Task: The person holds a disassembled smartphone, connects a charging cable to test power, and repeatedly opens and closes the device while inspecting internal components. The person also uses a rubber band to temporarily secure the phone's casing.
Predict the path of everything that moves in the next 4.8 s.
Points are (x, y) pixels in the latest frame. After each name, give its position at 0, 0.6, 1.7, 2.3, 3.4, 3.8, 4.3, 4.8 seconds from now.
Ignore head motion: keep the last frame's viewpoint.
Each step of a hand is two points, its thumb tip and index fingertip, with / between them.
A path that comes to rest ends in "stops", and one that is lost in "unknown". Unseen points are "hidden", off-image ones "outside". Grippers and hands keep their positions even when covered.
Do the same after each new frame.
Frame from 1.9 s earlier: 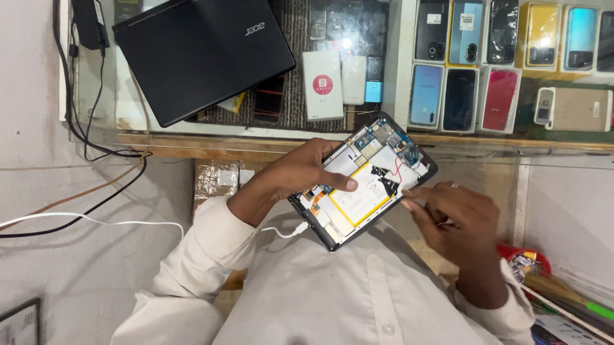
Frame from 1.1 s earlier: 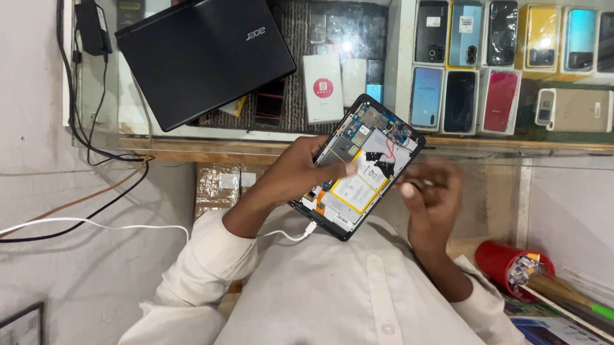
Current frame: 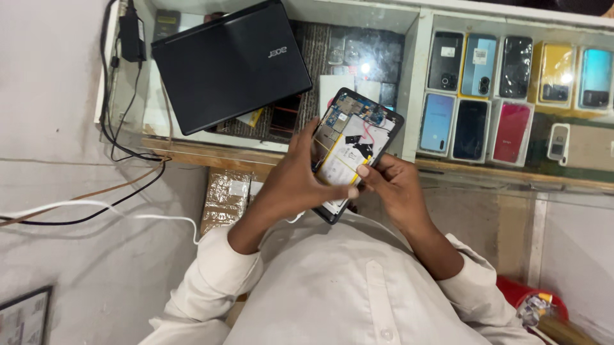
black Acer tablet with open back and rubber band: (353, 153) (287, 147) (278, 161) (310, 164) (359, 132) (355, 145) (346, 147) (320, 158)
white charging cable: (149, 217) (124, 211) (135, 207) (120, 215) (151, 215) (150, 225) (148, 219) (133, 219)
left hand: (352, 192)/(311, 119) (279, 205)/(297, 123) (197, 208)/(327, 149) (277, 233)/(334, 137) (354, 187)/(318, 98) (352, 186)/(317, 108) (329, 164)/(329, 145) (297, 161)/(314, 149)
right hand: (362, 169)/(355, 167) (354, 154)/(333, 153) (366, 136)/(354, 132) (375, 127)/(357, 121) (345, 155)/(346, 136) (349, 161)/(350, 142) (357, 160)/(351, 146) (362, 166)/(347, 146)

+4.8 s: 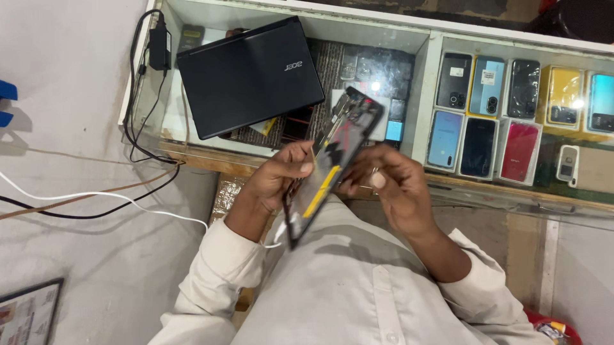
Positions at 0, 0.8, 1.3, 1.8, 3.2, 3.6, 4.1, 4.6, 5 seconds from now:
black Acer tablet with open back and rubber band: (331, 165) (340, 154) (345, 144) (371, 137) (364, 144) (375, 150) (359, 159) (351, 163) (351, 161)
white charging cable: (153, 212) (137, 222) (160, 209) (172, 188) (178, 202) (174, 215) (175, 205) (177, 200) (179, 194)
left hand: (310, 166)/(326, 156) (315, 181)/(315, 156) (336, 163)/(331, 152) (341, 164)/(350, 150) (359, 164)/(354, 151) (359, 168)/(351, 130) (349, 178)/(358, 135) (343, 188)/(358, 139) (353, 191)/(351, 136)
right hand: (371, 174)/(357, 155) (429, 118)/(418, 98) (377, 146)/(408, 101) (396, 138)/(405, 92) (367, 158)/(362, 146) (371, 159)/(364, 147) (359, 159)/(351, 141) (358, 166)/(372, 143) (365, 165)/(361, 157)

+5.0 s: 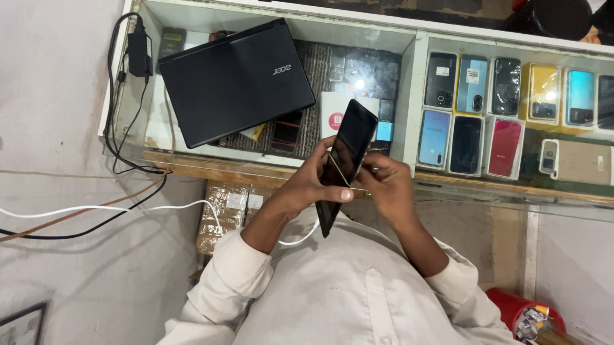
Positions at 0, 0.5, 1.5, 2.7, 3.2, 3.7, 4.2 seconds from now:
left hand: (348, 196)/(343, 139) (352, 197)/(333, 138) (357, 199)/(324, 133) (359, 202)/(325, 137) (357, 201)/(323, 136) (357, 202)/(322, 137) (356, 196)/(324, 133)
right hand: (357, 168)/(354, 160) (381, 158)/(373, 155) (381, 158)/(377, 158) (383, 159)/(378, 161) (381, 158)/(377, 160) (380, 157)/(375, 159) (377, 157)/(372, 156)

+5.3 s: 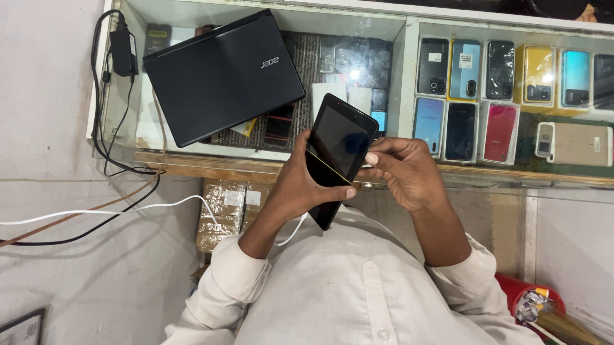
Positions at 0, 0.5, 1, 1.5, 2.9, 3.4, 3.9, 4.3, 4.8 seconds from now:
black Acer tablet with open back and rubber band: (338, 160) (337, 161) (340, 160) (340, 161) (318, 149) (309, 154) (307, 156) (312, 154) (341, 146)
white charging cable: (161, 205) (160, 205) (160, 205) (160, 206) (157, 205) (164, 201) (164, 200) (161, 196) (166, 184)
left hand: (353, 195)/(313, 130) (353, 195)/(314, 130) (356, 196)/(314, 130) (356, 196)/(312, 130) (338, 183)/(289, 121) (329, 184)/(283, 128) (325, 184)/(280, 130) (325, 182)/(284, 128) (342, 176)/(310, 118)
right hand: (370, 153)/(366, 153) (371, 153)/(367, 153) (376, 154)/(371, 153) (374, 153)/(369, 155) (410, 165)/(410, 157) unknown

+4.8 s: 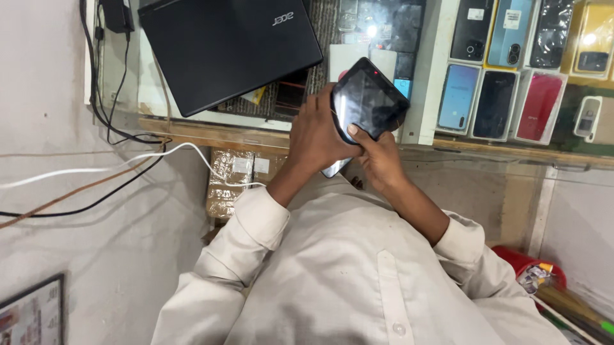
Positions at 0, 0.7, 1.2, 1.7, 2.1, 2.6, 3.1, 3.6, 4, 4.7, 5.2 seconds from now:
black Acer tablet with open back and rubber band: (361, 115) (342, 131) (325, 144) (321, 141) (318, 130) (322, 122) stops
white charging cable: (173, 150) (163, 167) (151, 175) (154, 174) (154, 175) (157, 162) (158, 172) (159, 171) (159, 169) (159, 168) (157, 164)
left hand: (359, 148)/(328, 81) (305, 142)/(283, 125) (301, 153)/(305, 152) (298, 151)/(303, 148) (297, 144)/(302, 141) (300, 135)/(304, 132) (293, 138)/(301, 139) (289, 139)/(297, 143) (291, 143)/(292, 152) (330, 145)/(298, 109) (333, 148)/(299, 107)
right hand: (354, 131)/(350, 123) (345, 136)/(345, 128) (328, 154)/(327, 146) (328, 155)/(325, 151) (322, 158)/(317, 154) (322, 153)/(320, 155) (324, 152)/(321, 157) (324, 153)/(321, 156) (323, 153)/(319, 157) (336, 151)/(340, 147) (335, 146)/(340, 142)

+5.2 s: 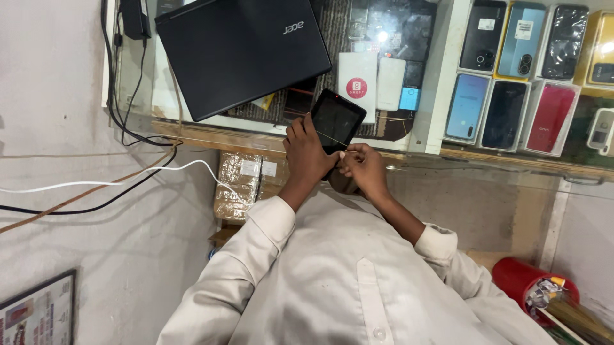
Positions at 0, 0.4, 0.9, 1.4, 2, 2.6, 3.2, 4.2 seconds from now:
white charging cable: (168, 168) (170, 167) (175, 164) (206, 161) (206, 161) hidden hidden hidden
left hand: (340, 155)/(307, 114) (340, 155)/(308, 113) (337, 149)/(308, 110) (394, 209)/(394, 192) (435, 256)/(436, 248) outside outside outside
right hand: (343, 153)/(348, 149) (342, 154)/(352, 134) (354, 165)/(361, 149) (394, 194)/(394, 184) (450, 239)/(450, 232) outside outside outside

